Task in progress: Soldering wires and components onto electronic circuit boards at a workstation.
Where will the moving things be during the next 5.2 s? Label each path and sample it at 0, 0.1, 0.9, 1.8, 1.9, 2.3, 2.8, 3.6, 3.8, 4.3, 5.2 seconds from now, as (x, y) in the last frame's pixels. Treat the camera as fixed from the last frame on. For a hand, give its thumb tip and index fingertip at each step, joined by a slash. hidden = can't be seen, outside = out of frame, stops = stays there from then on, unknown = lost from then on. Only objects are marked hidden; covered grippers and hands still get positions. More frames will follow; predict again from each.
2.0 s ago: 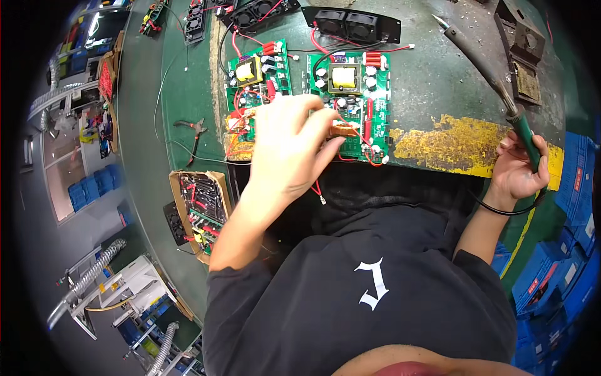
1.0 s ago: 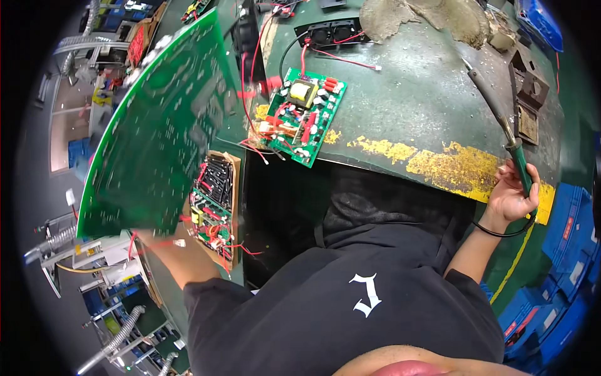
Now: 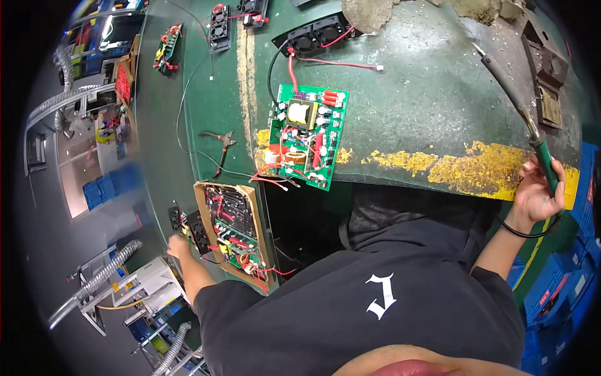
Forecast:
soldering iron with green handle: (526, 118) (529, 118) (526, 121) (527, 116) (529, 117) (530, 122) (529, 120) (540, 115) (541, 120) (545, 122) (519, 84)
green circuit board: (186, 232) (211, 275) stops
green circuit board: (303, 135) (303, 135) (310, 140) (332, 190) (346, 163) (365, 135) (384, 140) (389, 131) stops
black dual-fan panel: (315, 36) (315, 36) (315, 36) (374, 44) (402, 16) (402, 45) (401, 52) (393, 31) (389, 27) (374, 31) (374, 31)
silver solder wire: (197, 152) (197, 152) (197, 152) (197, 152) (197, 152) (197, 152) (197, 152) (232, 167) (241, 170) (262, 179) (392, 52)
left hand: (182, 237)/(178, 239) (169, 210)/(164, 208) (297, 169)/(297, 155) (283, 238)/(289, 248) (304, 213)/(316, 217) (346, 173)/(353, 160) (382, 180)/(380, 163) (385, 34)/(388, 23) (380, 35)/(377, 25) (260, 182)/(255, 174) (379, 58)/(383, 44)
right hand: (562, 188)/(554, 159) (565, 192)/(557, 162) (563, 191)/(555, 163) (563, 189)/(553, 158) (562, 190)/(555, 160) (564, 194)/(557, 166) (564, 196)/(557, 168) (566, 186)/(559, 154) (565, 189)/(558, 158) (568, 202)/(565, 170) (581, 154)/(563, 123)

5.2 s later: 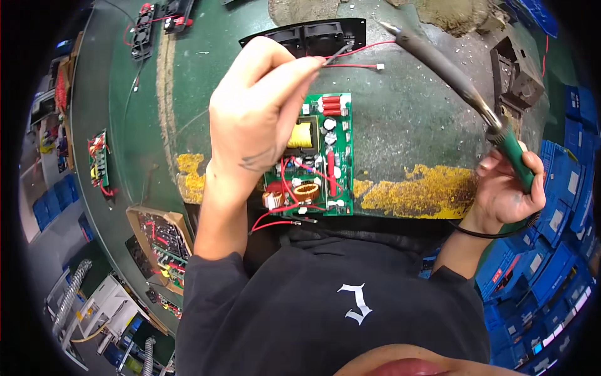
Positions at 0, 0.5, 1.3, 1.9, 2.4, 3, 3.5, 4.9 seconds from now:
soldering iron with green handle: (480, 105) (482, 117) (455, 109) (454, 100) (452, 98) (452, 101) (489, 106) (485, 103)
black dual-fan panel: (305, 38) (305, 38) (305, 38) (305, 38) (305, 38) (305, 38) (305, 38) (307, 52)
silver solder wire: (327, 62) (334, 45) (322, 41) (315, 40) (321, 41) (320, 43) (271, 166) (187, 162)
left hand: (308, 77)/(315, 60) (313, 91)/(324, 74) (309, 91)/(321, 70) (313, 88)/(324, 67) (313, 87)/(326, 66) (312, 93)/(322, 68) (258, 160)/(260, 149) (313, 98)/(311, 88)
right hand: (542, 186)/(527, 155) (542, 179)/(526, 156) (531, 156)/(507, 137) (543, 149)/(512, 124) (543, 152)/(512, 125) (543, 153)/(512, 129) (546, 168)/(532, 146) (543, 174)/(531, 142)

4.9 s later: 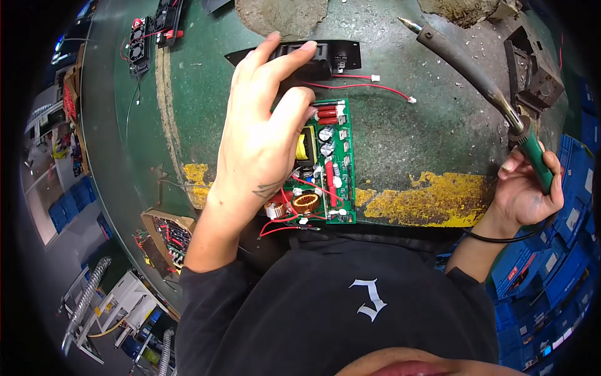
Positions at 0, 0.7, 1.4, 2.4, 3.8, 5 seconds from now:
soldering iron with green handle: (500, 103) (495, 124) (498, 149) (442, 146) (436, 145) (425, 165)
black dual-fan panel: (296, 58) (295, 63) (297, 74) stops
left hand: (306, 108)/(301, 100) (302, 98)/(303, 90) (318, 108)/(314, 106) (315, 110)/(313, 103) (315, 108)/(316, 96) (303, 119)/(300, 103)
right hand: (559, 186)/(549, 150) (557, 201)/(545, 175) (553, 232)/(543, 209) (528, 221)/(504, 193) (516, 219)/(493, 195) (484, 264)/(468, 231)

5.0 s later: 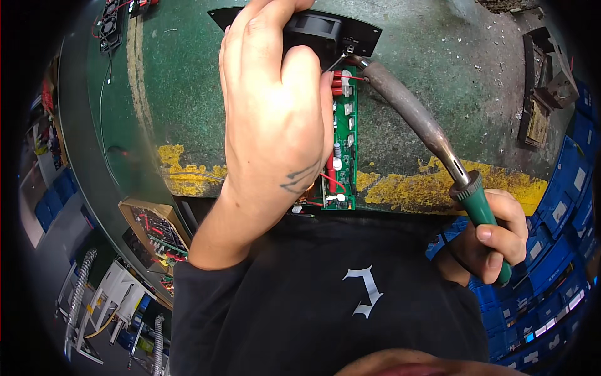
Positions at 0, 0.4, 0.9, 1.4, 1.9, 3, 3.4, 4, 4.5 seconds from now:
soldering iron with green handle: (441, 150) (437, 137) (519, 98) (531, 124) (522, 132) (458, 133) (449, 125) (409, 169) (406, 169)
black dual-fan panel: (297, 34) (318, 29) outside outside (318, 6) (315, 10) stops
left hand: (304, 85)/(302, 63) (317, 95)/(302, 75) (365, 81)/(340, 56) (316, 65)/(315, 48) (336, 73)/(316, 47) (329, 74)/(320, 46) (319, 56)/(312, 39) (311, 51)/(304, 38) (322, 73)/(312, 55)
right hand: (497, 265)/(484, 228) (500, 256)/(486, 217) (548, 197)/(543, 157) (542, 209)/(545, 181) (540, 209)/(539, 184) (518, 231)/(506, 198) (514, 222)/(498, 188) (415, 303)/(439, 235) (415, 290)/(436, 241)

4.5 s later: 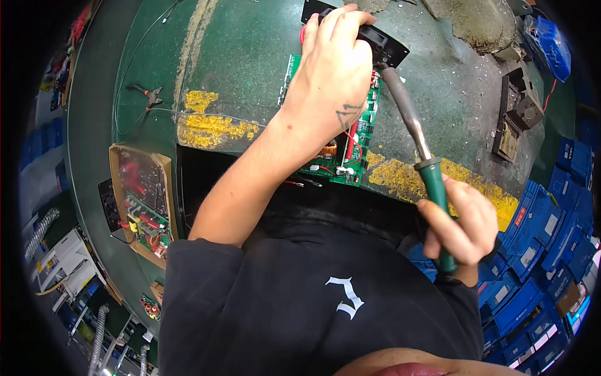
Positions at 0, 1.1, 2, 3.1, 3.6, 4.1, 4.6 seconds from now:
soldering iron with green handle: (416, 134) (477, 146) hidden hidden hidden (560, 157) (506, 144)
green circuit board: (151, 307) (151, 307) (151, 307) (164, 324) (153, 305) (88, 278) hidden
left hand: (372, 62)/(371, 48) (373, 50)/(375, 38) (76, 199)/(79, 195) (158, 308)/(162, 317) (157, 302)/(159, 308) (97, 290)/(94, 286) (67, 149)/(53, 138)
right hand: (424, 238)/(435, 201) (499, 238)/(497, 204) (542, 195)/(537, 177) (339, 49)/(298, 44) (390, 11)/(350, 7) (568, 210)/(563, 184) (534, 196)/(527, 186)

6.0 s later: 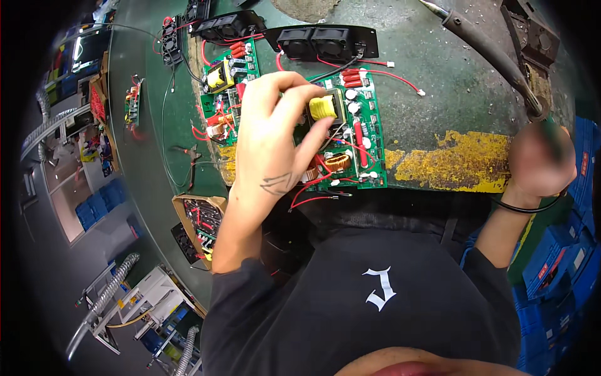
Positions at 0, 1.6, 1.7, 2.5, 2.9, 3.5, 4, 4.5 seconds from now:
soldering iron with green handle: (521, 89) (529, 71) (528, 69) (529, 58) (524, 67) (534, 95) (526, 93) (515, 84)
green circuit board: (340, 130) (295, 184) (265, 203) (144, 250) (208, 271) hidden hidden (197, 303)
black dual-fan panel: (322, 43) (316, 195) (314, 244) (190, 271) (185, 272) hidden hidden hidden
green circuit board: (133, 103) (133, 103) (133, 103) (133, 103) (133, 103) (120, 180) (103, 212) (63, 274)
left hand: (320, 117)/(315, 88) (233, 296)/(231, 259) (201, 317)/(205, 278) (147, 261)/(149, 261) (207, 278)/(206, 280) (147, 155)/(144, 161) (123, 188)/(125, 186) (91, 281)/(76, 274)
right hand: (570, 155)/(562, 133) (566, 139)/(559, 114) (565, 137)/(559, 113) (569, 124)/(561, 101) (568, 125)/(558, 104) (576, 165)/(567, 138) (570, 160)/(562, 135) (567, 154)/(556, 127)

